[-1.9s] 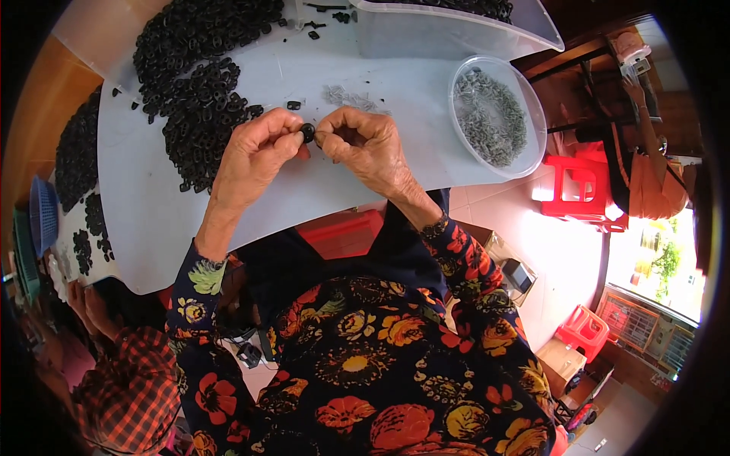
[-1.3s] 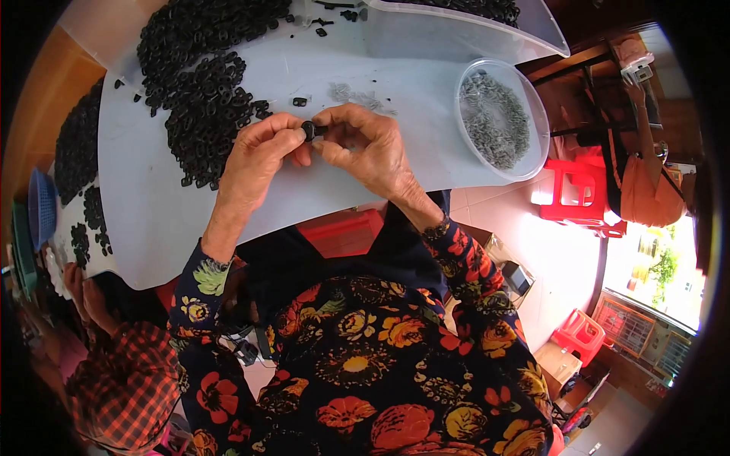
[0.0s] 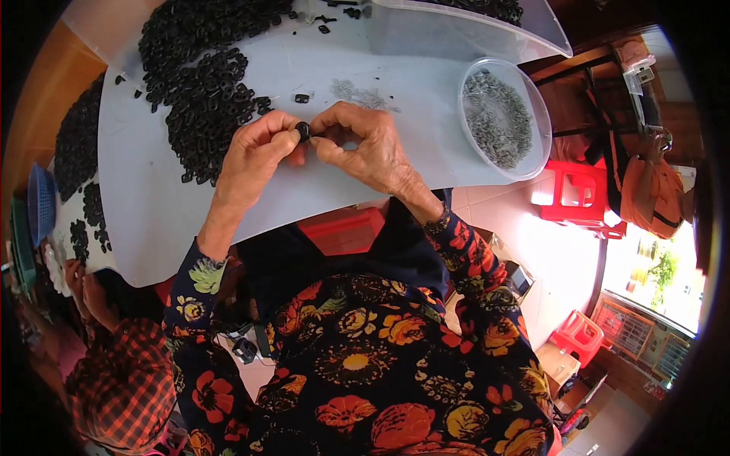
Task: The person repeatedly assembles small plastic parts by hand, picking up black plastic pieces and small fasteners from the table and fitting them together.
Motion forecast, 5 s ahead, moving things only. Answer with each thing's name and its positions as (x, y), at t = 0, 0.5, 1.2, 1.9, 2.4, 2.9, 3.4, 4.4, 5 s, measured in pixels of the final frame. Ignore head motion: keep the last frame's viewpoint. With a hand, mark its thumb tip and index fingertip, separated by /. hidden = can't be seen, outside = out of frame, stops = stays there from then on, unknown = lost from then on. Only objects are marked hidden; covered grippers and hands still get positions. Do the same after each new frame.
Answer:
black plastic buckle shell: (302, 131) (309, 121) (262, 127) (311, 123) (313, 126) (312, 129) (309, 118) (317, 117) (316, 128)
small black plastic insert: hidden (318, 139) (290, 135) (317, 119) (320, 124) (321, 127) (319, 132) (319, 128) hidden
left hand: (295, 133)/(303, 138) (303, 127)/(304, 122) (255, 129)/(267, 133) (303, 138)/(310, 129) (300, 127)/(311, 123) (308, 130)/(314, 126) (303, 119)/(312, 123) (311, 111)/(311, 117) (309, 123)/(302, 133)
right hand: (323, 142)/(321, 132) (323, 137)/(326, 135) (301, 133)/(296, 129) (329, 114)/(326, 109) (330, 123)/(328, 115) (330, 127)/(329, 119) (332, 131)/(332, 122) (327, 129)/(328, 106) (324, 140)/(319, 116)

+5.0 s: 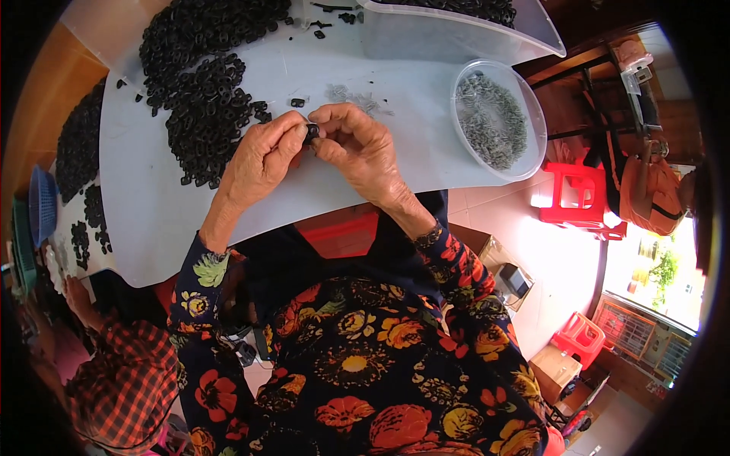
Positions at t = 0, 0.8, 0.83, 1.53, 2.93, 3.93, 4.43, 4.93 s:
black plastic buckle shell: (311, 132) (312, 136) (312, 137) (313, 134) (317, 146) (318, 142) hidden hidden
left hand: (304, 127)/(298, 137) (306, 129)/(299, 139) (306, 129)/(299, 139) (305, 125)/(301, 134) (312, 138)/(304, 144) (315, 136)/(303, 145) (260, 104)/(261, 101) (293, 108)/(293, 100)
right hand: (319, 144)/(314, 120) (317, 148)/(313, 127) (318, 148)/(314, 128) (311, 150)/(317, 124) (318, 162)/(329, 141) (320, 156)/(326, 139) outside (340, 137)/(344, 130)

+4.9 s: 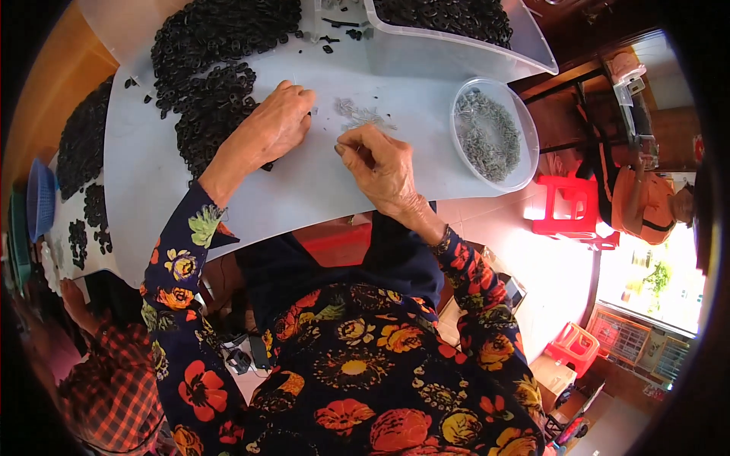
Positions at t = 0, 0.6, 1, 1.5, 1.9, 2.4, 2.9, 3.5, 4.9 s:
small black plastic insert: (309, 112) (325, 133) (326, 128) (324, 132) (317, 154) (311, 161) (311, 158) (308, 160) (313, 148)
tiny metal spring: hidden hidden hidden hidden hidden hidden hidden (319, 100) (314, 140)
left hand: (299, 119)/(300, 112) (316, 133)/(325, 132) (318, 128)/(328, 121) (316, 134)/(320, 128) (310, 155)/(312, 153) (309, 163)/(310, 161) (309, 161)/(310, 160) (308, 161)/(308, 162) (305, 149)/(310, 148)
right hand: (345, 148)/(349, 142) (334, 133)/(332, 126) (337, 119)/(335, 117) (331, 142)/(335, 132) (336, 134)/(335, 130) (321, 106)/(324, 103) (331, 104)/(331, 96) (328, 94)/(326, 90) (319, 135)/(317, 128)

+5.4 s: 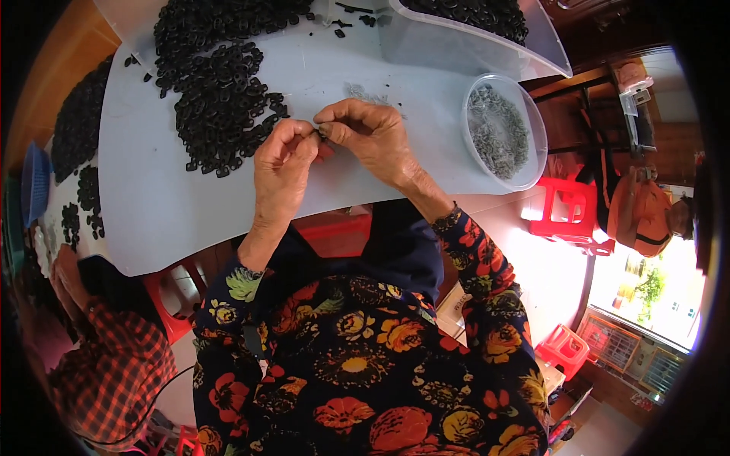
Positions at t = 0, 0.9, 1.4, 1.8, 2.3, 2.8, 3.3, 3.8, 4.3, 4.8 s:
small black plastic insert: (319, 133) (324, 137) (329, 140) (324, 140) (327, 138) (331, 135) (336, 141) (339, 147) (342, 141) (345, 131)
black plastic buckle shell: hidden hidden hidden hidden hidden hidden (307, 112) (302, 110) (313, 112) (336, 126)
left hand: (315, 140)/(320, 137) (318, 145)/(322, 141) (326, 146)/(328, 143) (319, 145)/(323, 143) (224, 131)/(224, 116) (226, 113)/(230, 103) (292, 117)/(304, 103) (292, 114)/(298, 103) (306, 121)/(306, 110) (328, 129)/(335, 119)
right hand: (328, 123)/(325, 121) (322, 124)/(324, 130) (325, 129)/(330, 134) (326, 139)/(330, 139) (331, 136)/(340, 139) (335, 134)/(345, 136) (344, 137)/(349, 139) (340, 155)/(337, 146) (341, 148)/(339, 140) (350, 134)/(350, 130)

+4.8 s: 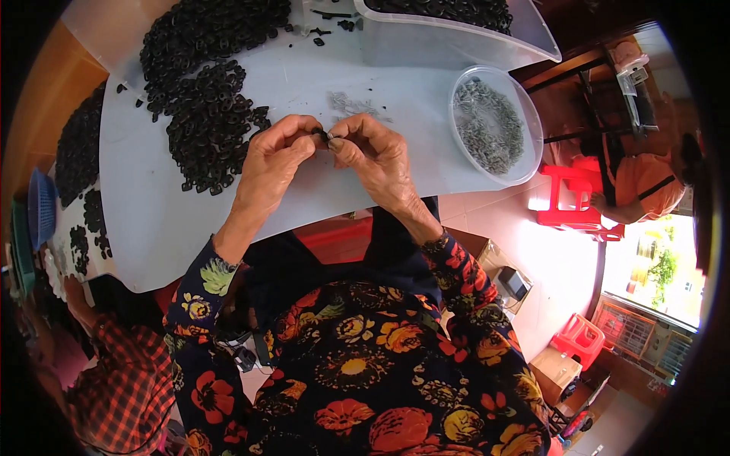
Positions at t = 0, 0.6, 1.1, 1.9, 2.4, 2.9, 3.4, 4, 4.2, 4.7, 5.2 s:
black plastic buckle shell: (321, 136) (315, 136) (309, 126) (320, 129) (321, 136) (323, 140) (323, 143) (327, 125) outside hidden hidden
left hand: (313, 139)/(320, 128) (313, 147)/(312, 149) (298, 128)/(302, 145) (311, 128)/(310, 135) (311, 127)/(307, 136) (310, 133)/(310, 140) (314, 137)/(317, 143) (320, 131)/(313, 150) (320, 164)/(320, 165) (237, 133)/(233, 128) (251, 116)/(258, 104)
right hand: (334, 143)/(334, 139) (333, 128)/(331, 126) (326, 141)/(324, 130) (330, 140)/(328, 120) (322, 153)/(324, 124) (322, 157)/(328, 135) (324, 155)/(329, 137) (330, 131)/(337, 114) (408, 3)/outside (341, 135)/(348, 128) (342, 138)/(345, 131)

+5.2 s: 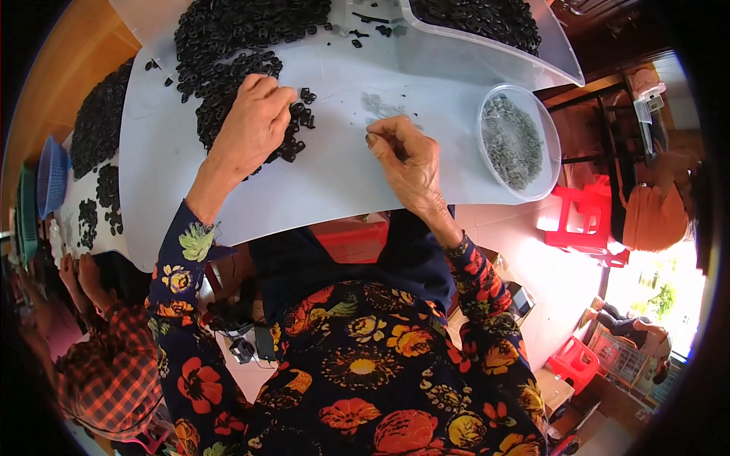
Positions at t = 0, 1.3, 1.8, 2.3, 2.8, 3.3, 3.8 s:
small black plastic insert: hidden (345, 131) (347, 135) (342, 146) (343, 141) (341, 144) (353, 152)
left hand: (285, 108)/(293, 98) (334, 138)/(340, 127) (343, 144)/(347, 138) (336, 138)/(344, 143) (336, 146)/(340, 137) (340, 151)/(343, 143) (347, 154)/(352, 153)
right hand: (372, 139)/(376, 133) (362, 132)/(362, 128) (361, 139)/(361, 137) (352, 149)/(352, 141) (355, 147)/(350, 135) (355, 146)/(357, 143) (391, 92)/(393, 93)

